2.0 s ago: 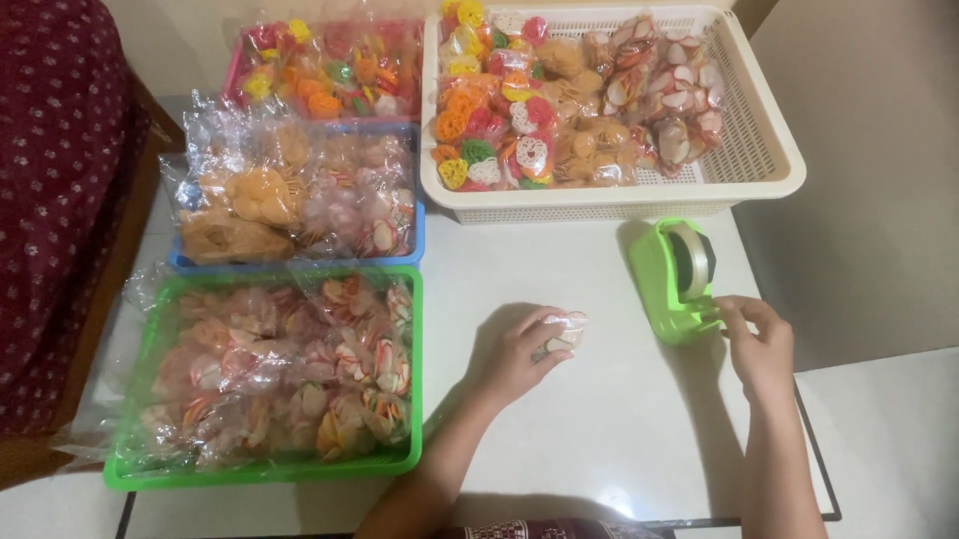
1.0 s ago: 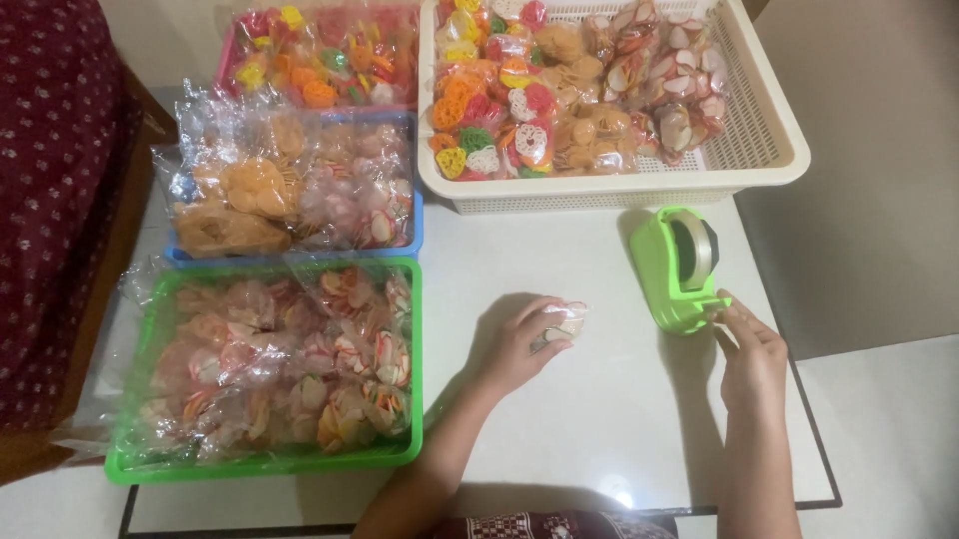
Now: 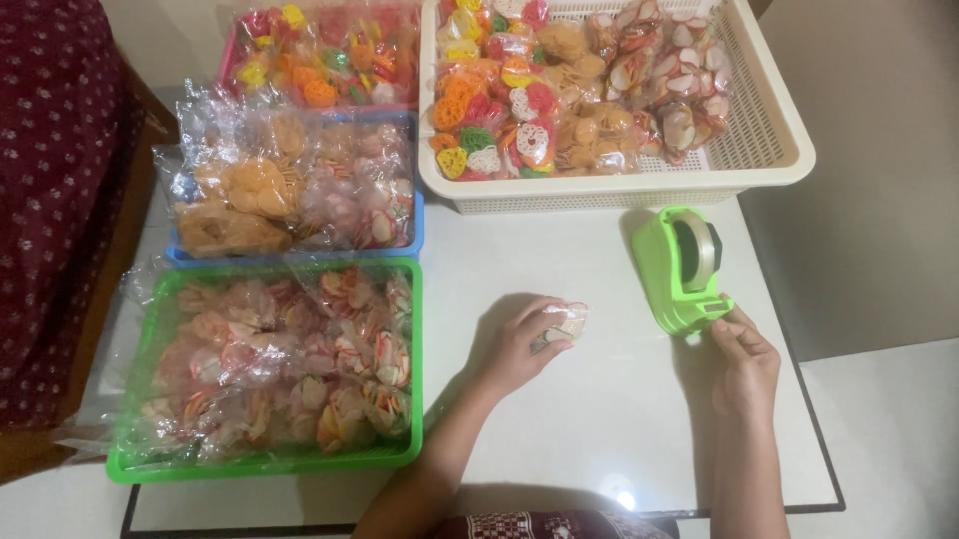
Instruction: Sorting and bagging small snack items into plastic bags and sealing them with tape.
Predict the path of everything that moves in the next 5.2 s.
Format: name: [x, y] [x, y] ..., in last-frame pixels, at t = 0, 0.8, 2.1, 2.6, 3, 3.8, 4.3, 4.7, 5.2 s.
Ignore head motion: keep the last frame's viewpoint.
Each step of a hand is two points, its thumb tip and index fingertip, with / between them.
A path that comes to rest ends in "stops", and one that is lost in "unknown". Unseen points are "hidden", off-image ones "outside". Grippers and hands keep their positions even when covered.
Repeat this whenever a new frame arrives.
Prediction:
small clear bag of red-rimmed crackers: [562, 323] [561, 324] [575, 334] [567, 327] [567, 329] [554, 323] [545, 320] [541, 317] [539, 306]
left hand: [570, 343]/[566, 316] [569, 343]/[562, 319] [572, 337]/[591, 318] [559, 345]/[573, 310] [561, 345]/[572, 310] [555, 339]/[560, 296] [554, 340]/[552, 296] [549, 335]/[543, 282] [545, 328]/[531, 278]
right hand: [716, 321]/[706, 332] [728, 332]/[724, 336] [581, 339]/[569, 352] [569, 338]/[564, 338] [571, 334]/[588, 339] [562, 329]/[561, 323] [555, 334]/[568, 328] [552, 331]/[565, 335] [551, 331]/[554, 303]

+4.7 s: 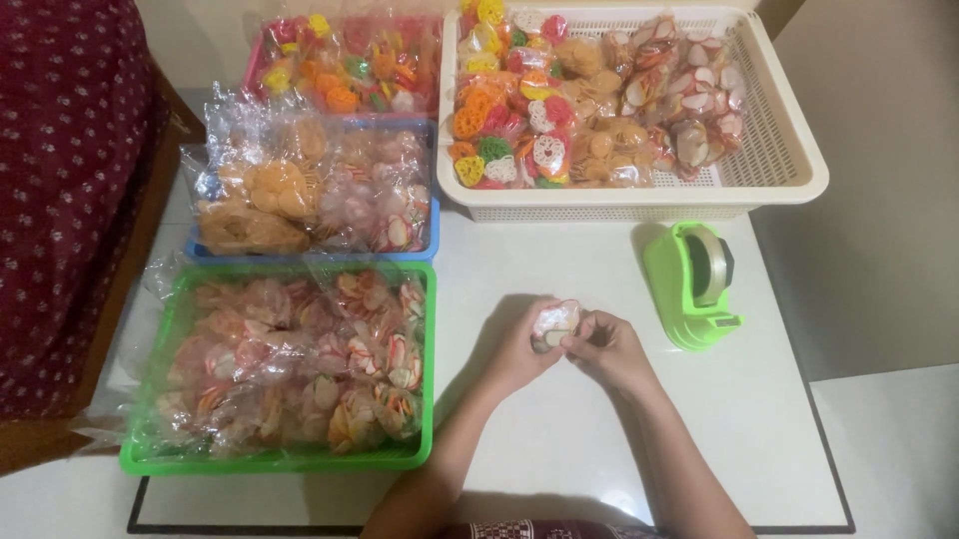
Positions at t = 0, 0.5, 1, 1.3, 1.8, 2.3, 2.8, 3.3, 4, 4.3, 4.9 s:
small clear bag of red-rimmed crackers: [556, 325] [552, 313] [643, 285] [768, 169] [723, 161] [727, 164] [731, 168] [736, 172] [714, 166] stops
small clear bag of red-rimmed crackers: [408, 302] [408, 302] [408, 302] [408, 302] [408, 302] [408, 302] [408, 302] [408, 302] [408, 302] [377, 297] [369, 288]
left hand: [562, 343]/[558, 290] [558, 336]/[545, 285] [634, 268]/[636, 245] [740, 160]/[760, 109] [721, 157]/[716, 147] [705, 181]/[709, 170] [715, 181]/[718, 164] [697, 162]/[715, 167] [399, 335]/[408, 312] [326, 281]/[328, 250] [322, 274]/[328, 250]
right hand: [564, 339]/[577, 344] [565, 339]/[568, 311] [626, 304]/[654, 262] [756, 190]/[775, 142] [730, 170]/[745, 149] [752, 157]/[755, 157] [745, 160]/[752, 154] [737, 128]/[753, 132] [430, 295]/[419, 279] [395, 299]/[390, 283] [346, 270]/[350, 258]

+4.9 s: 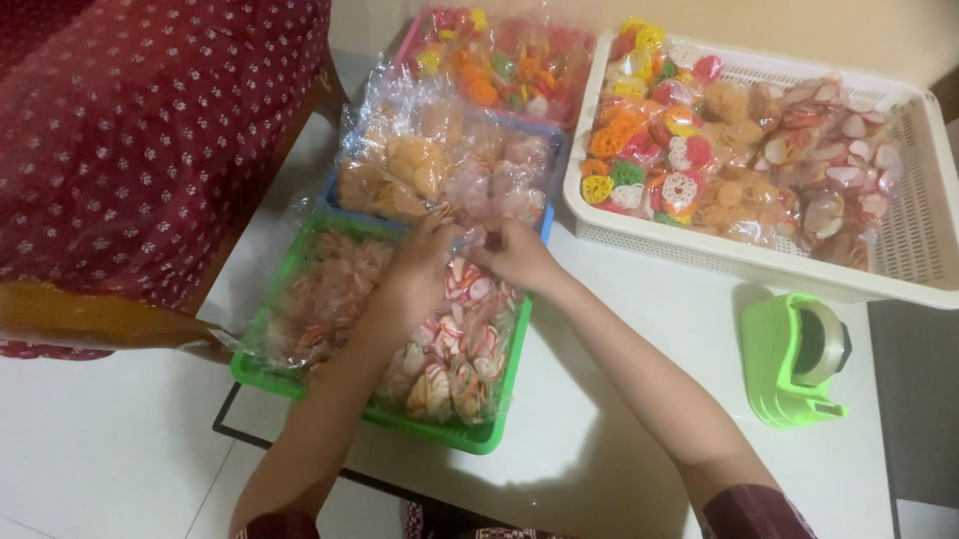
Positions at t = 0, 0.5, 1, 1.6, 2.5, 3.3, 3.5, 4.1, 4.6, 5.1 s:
small clear bag of red-rimmed crackers: [470, 275] [648, 265] [664, 321] [668, 343] [657, 343] [647, 321] [644, 320] [648, 329] [641, 316] [640, 321]
left hand: [447, 254]/[460, 233] [603, 406]/[611, 363] [666, 307]/[655, 279] [678, 326]/[702, 327] [687, 357]/[694, 318] [673, 343]/[673, 300] [667, 340]/[665, 305] [673, 350]/[675, 317] [665, 333]/[653, 294] [668, 332]/[662, 300]
right hand: [470, 256]/[473, 245] [684, 246]/[700, 247] [707, 322]/[715, 323] [687, 343]/[702, 352] [681, 336]/[689, 339] [712, 344]/[708, 330] [722, 336]/[722, 330] [658, 329]/[670, 325] [698, 324]/[702, 319] [711, 332]/[704, 324]

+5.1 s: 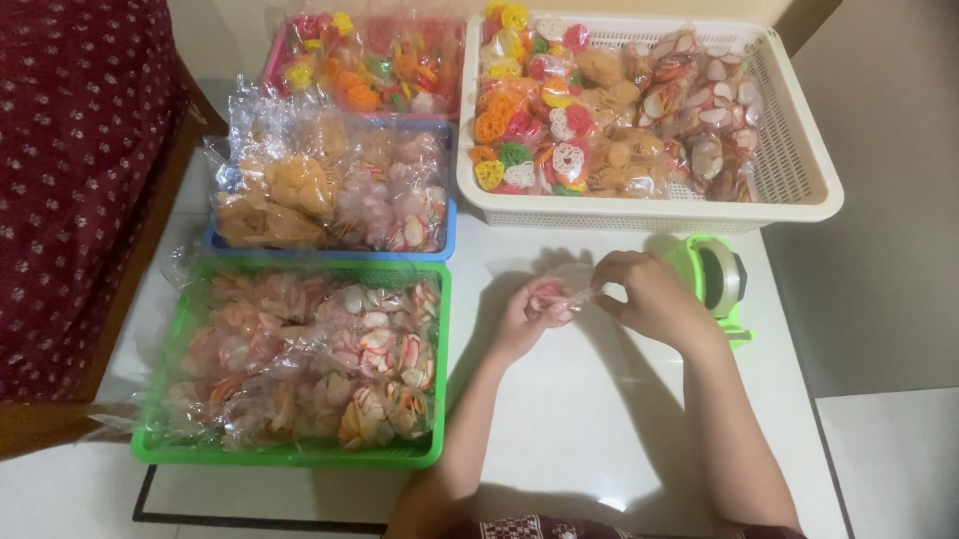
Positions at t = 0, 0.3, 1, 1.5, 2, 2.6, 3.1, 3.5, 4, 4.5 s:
small clear bag of red-rimmed crackers: [553, 301] [556, 304] [556, 306] [569, 315] [571, 312] [562, 301] [547, 295] [547, 306] [547, 315] [545, 316]
left hand: [573, 307]/[564, 278] [580, 318]/[568, 284] [572, 308]/[563, 280] [566, 302]/[573, 290] [558, 301]/[577, 294] [561, 288]/[568, 275] [560, 299]/[543, 267] [548, 293]/[547, 274] [546, 289]/[551, 281] [538, 275]/[547, 274]
right hand: [602, 300]/[595, 294] [586, 304]/[589, 286] [579, 310]/[584, 263] [612, 290]/[607, 286] [620, 284]/[616, 289] [584, 288]/[605, 260] [567, 290]/[565, 282] [554, 297]/[548, 294] [565, 301]/[564, 301] [570, 302]/[561, 305]

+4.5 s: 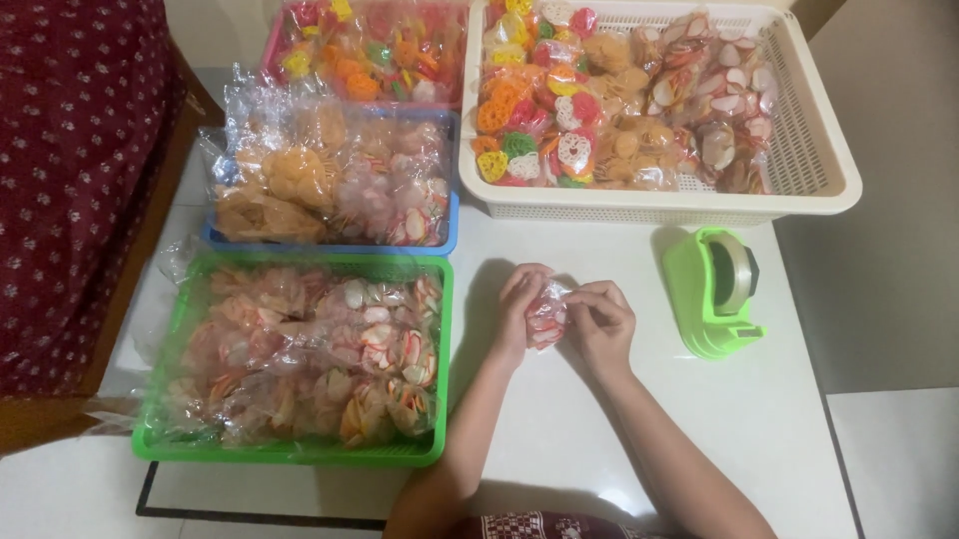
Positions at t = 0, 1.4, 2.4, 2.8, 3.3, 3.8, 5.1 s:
small clear bag of red-rimmed crackers: [547, 314] [557, 317] [556, 310] [564, 310] [569, 311] [573, 313] [577, 312]
left hand: [539, 272]/[549, 271] [563, 303]/[566, 295] [569, 307]/[569, 294] [574, 319]/[580, 284] [574, 324]/[578, 300] stops
right hand: [572, 300]/[563, 303] [579, 294]/[573, 297] [574, 300]/[571, 305] [574, 302]/[574, 303] [629, 325]/[626, 320] [754, 308]/[747, 315] [754, 353]/[746, 363]

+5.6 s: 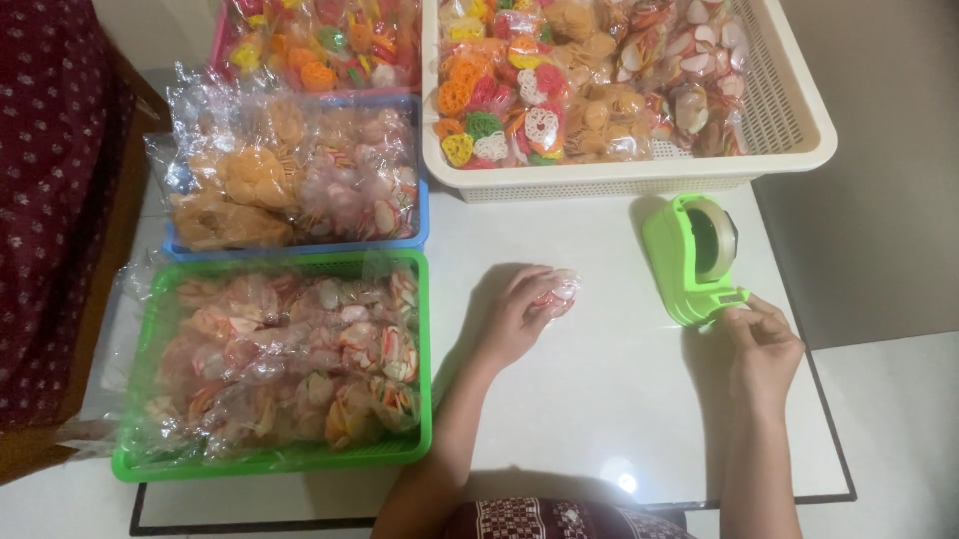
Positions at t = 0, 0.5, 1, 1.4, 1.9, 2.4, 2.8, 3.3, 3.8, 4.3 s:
left hand: [553, 307]/[558, 281] [553, 309]/[559, 282] [548, 310]/[558, 282] [554, 306]/[558, 287] [550, 309]/[561, 292] [550, 310]/[552, 303] [548, 311]/[562, 283] [553, 313]/[557, 281] [549, 312]/[546, 275] [552, 320]/[547, 280]
right hand: [731, 315]/[727, 317] [733, 318]/[727, 316] [751, 326]/[747, 324] [629, 324]/[626, 320] [563, 292]/[554, 291] [561, 290]/[553, 295] [561, 297]/[559, 306] [555, 290]/[570, 307] stops

